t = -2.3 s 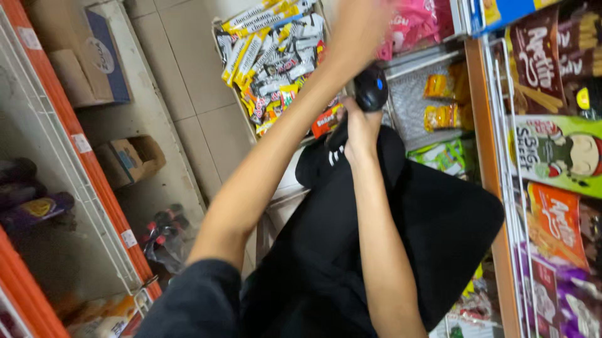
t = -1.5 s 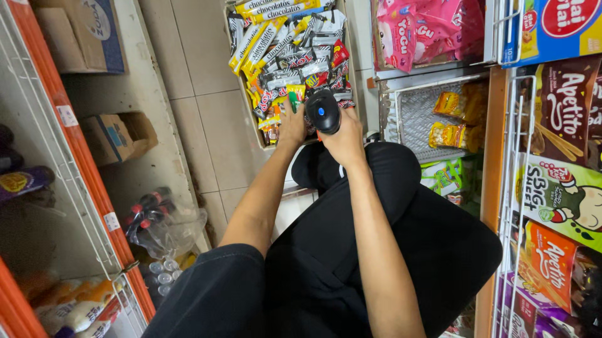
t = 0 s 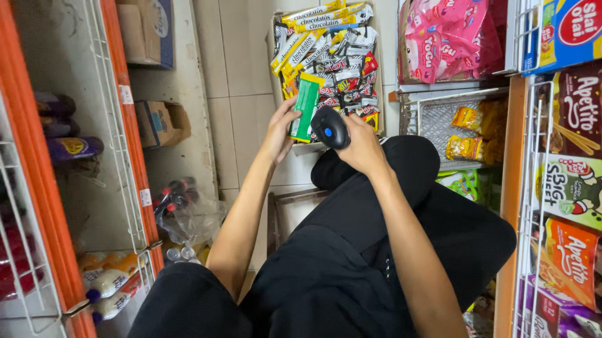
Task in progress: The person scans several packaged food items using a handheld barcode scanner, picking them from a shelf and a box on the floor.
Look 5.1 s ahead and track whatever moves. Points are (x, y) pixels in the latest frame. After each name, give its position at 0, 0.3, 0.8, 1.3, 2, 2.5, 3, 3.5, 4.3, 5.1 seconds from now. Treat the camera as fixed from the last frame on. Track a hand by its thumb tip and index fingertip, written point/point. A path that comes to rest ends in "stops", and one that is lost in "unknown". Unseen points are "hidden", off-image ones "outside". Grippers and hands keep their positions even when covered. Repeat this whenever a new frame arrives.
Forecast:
black handheld barcode scanner: (330, 129) (332, 157) (411, 156) (593, 202) (601, 191) outside outside (596, 174) (391, 120) (386, 122)
green and yellow snack packet: (306, 107) (310, 110) (368, 138) (545, 185) outside outside outside outside hidden hidden
orange Snaps snack packet: (365, 121) (365, 121) (365, 121) (365, 121) (365, 121) (365, 121) (365, 121) (365, 121) (365, 121) (350, 131)
left hand: (299, 113)/(303, 96) (301, 113)/(308, 95) (361, 148)/(359, 128) (499, 190)/(510, 154) outside outside outside outside (330, 142)/(325, 129) (326, 136)/(322, 128)
right hand: (335, 140)/(337, 124) (347, 169)/(341, 148) (381, 175)/(389, 154) (558, 182)/(574, 179) (587, 180)/(586, 174) (599, 163)/(599, 156) (599, 171)/(601, 164) (561, 171)/(579, 156) (375, 120)/(378, 117) (371, 122)/(372, 121)

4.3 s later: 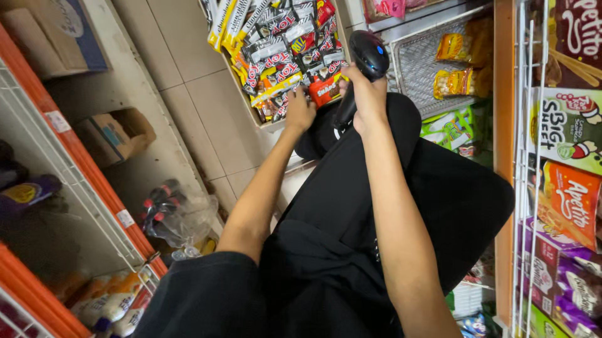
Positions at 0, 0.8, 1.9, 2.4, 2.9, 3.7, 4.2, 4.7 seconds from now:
black handheld barcode scanner: (365, 64) (360, 67) (378, 79) (414, 61) (543, 232) outside outside outside
orange Snaps snack packet: (326, 89) (318, 85) (285, 101) (397, 131) outside outside outside outside
left hand: (311, 103)/(304, 89) (308, 97)/(303, 89) (293, 95)/(294, 92) (359, 85)/(360, 73) (475, 202)/(491, 177) (501, 250)/(524, 238) outside outside
right hand: (346, 68)/(350, 63) (343, 70)/(345, 69) (366, 72)/(363, 73) (392, 48)/(389, 37) (499, 232)/(518, 219) (508, 337)/(530, 337) outside outside

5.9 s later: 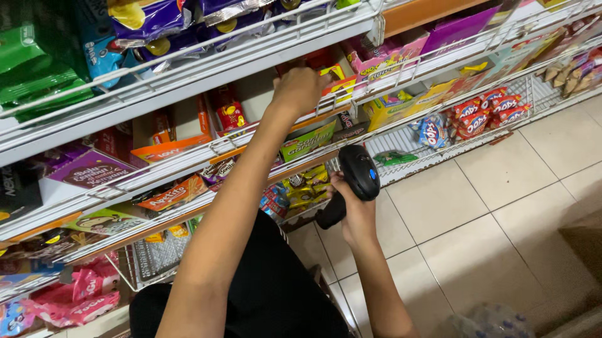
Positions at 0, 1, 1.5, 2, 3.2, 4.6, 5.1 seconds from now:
black handheld barcode scanner: (355, 178) outside outside (108, 335) outside (350, 181) (350, 171)
orange Snaps snack packet: (151, 326) (151, 326) (151, 326) (145, 329) outside (286, 81) (322, 68)
left hand: (329, 78)/(318, 89) outside (174, 333)/(164, 326) outside outside (286, 97)/(265, 70) (316, 70)/(307, 72)
right hand: (334, 179)/(338, 171) outside outside outside (114, 331)/(88, 327) (336, 184)/(339, 177) (334, 174)/(337, 169)

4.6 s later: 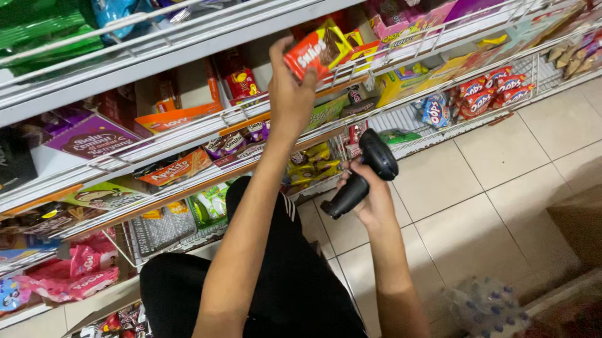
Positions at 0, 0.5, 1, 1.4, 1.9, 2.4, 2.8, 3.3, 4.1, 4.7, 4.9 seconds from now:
black handheld barcode scanner: (371, 164) (370, 154) (352, 152) (288, 174) (120, 294) (129, 288) (130, 291) (118, 298) (110, 303) stops
orange Snaps snack packet: (318, 53) (346, 45) (349, 47) stops
left hand: (312, 72)/(292, 40) (338, 46)/(327, 48) (333, 58)/(335, 54) (209, 183)/(213, 179) (164, 313)/(163, 310) (201, 325)/(198, 324) (195, 322)/(193, 321) (207, 320)/(198, 319) (175, 297)/(167, 294) (177, 298)/(172, 292) (171, 296)/(164, 296)
right hand: (356, 166)/(358, 160) (354, 156)/(356, 152) (334, 159)/(338, 152) (270, 186)/(273, 177) (120, 317)/(121, 309) (130, 304)/(130, 300) (133, 308)/(136, 304) (122, 315)/(126, 311) (116, 320)/(120, 314) stops

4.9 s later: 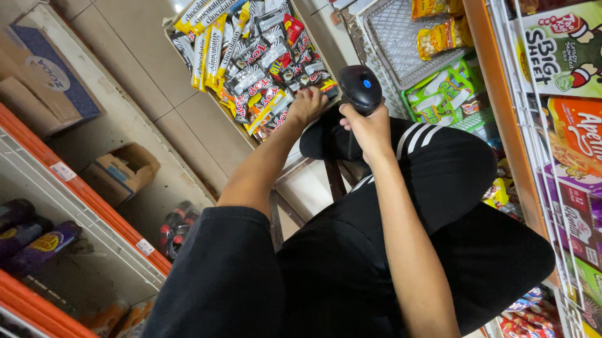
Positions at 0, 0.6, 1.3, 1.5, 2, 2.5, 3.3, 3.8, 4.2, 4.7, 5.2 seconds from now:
black handheld barcode scanner: (359, 92) (345, 111) (524, 145) (595, 200) outside outside outside outside outside (402, 109) (339, 97)
orange Snaps snack packet: (325, 89) (321, 94) (406, 129) (486, 194) outside outside outside outside outside hidden hidden
left hand: (320, 103)/(318, 96) (309, 108)/(313, 94) (371, 127)/(390, 107) (438, 162)/(462, 165) outside outside outside outside outside (303, 114)/(305, 118) (257, 108)/(258, 109)
right hand: (343, 107)/(346, 104) (336, 126)/(347, 114) (481, 151)/(501, 120) (531, 202)/(570, 167) outside outside outside outside outside (374, 121)/(378, 112) (323, 113)/(328, 105)

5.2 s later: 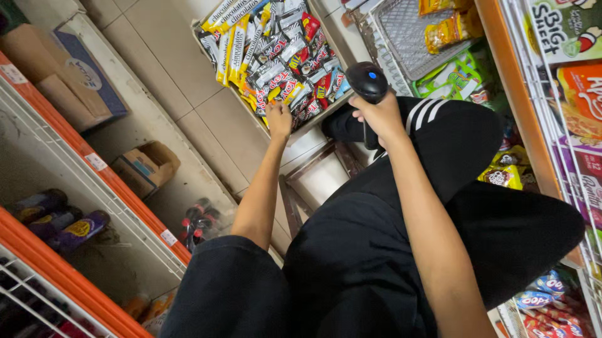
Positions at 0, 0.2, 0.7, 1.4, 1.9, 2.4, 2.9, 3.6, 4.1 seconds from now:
black handheld barcode scanner: (367, 84) (365, 85) (359, 89) (354, 92) (353, 89) (360, 112) (454, 132) (566, 188) outside
black and white Top wafer bar: hidden hidden hidden hidden (292, 75) (330, 81) (377, 102) (484, 180) (575, 275)
left hand: (284, 104)/(285, 106) (287, 107)/(287, 109) (282, 108)/(284, 110) (273, 93)/(271, 81) (297, 89)/(282, 79) (331, 102)/(318, 85) (377, 121)/(376, 102) (457, 174)/(455, 174) (560, 244)/(551, 247)
right hand: (352, 101)/(356, 94) (351, 101)/(355, 99) (346, 106)/(350, 103) (343, 110)/(346, 107) (342, 107)/(347, 103) (374, 127)/(379, 109) (443, 151)/(466, 129) (521, 189)/(532, 185) (590, 306)/(598, 304)

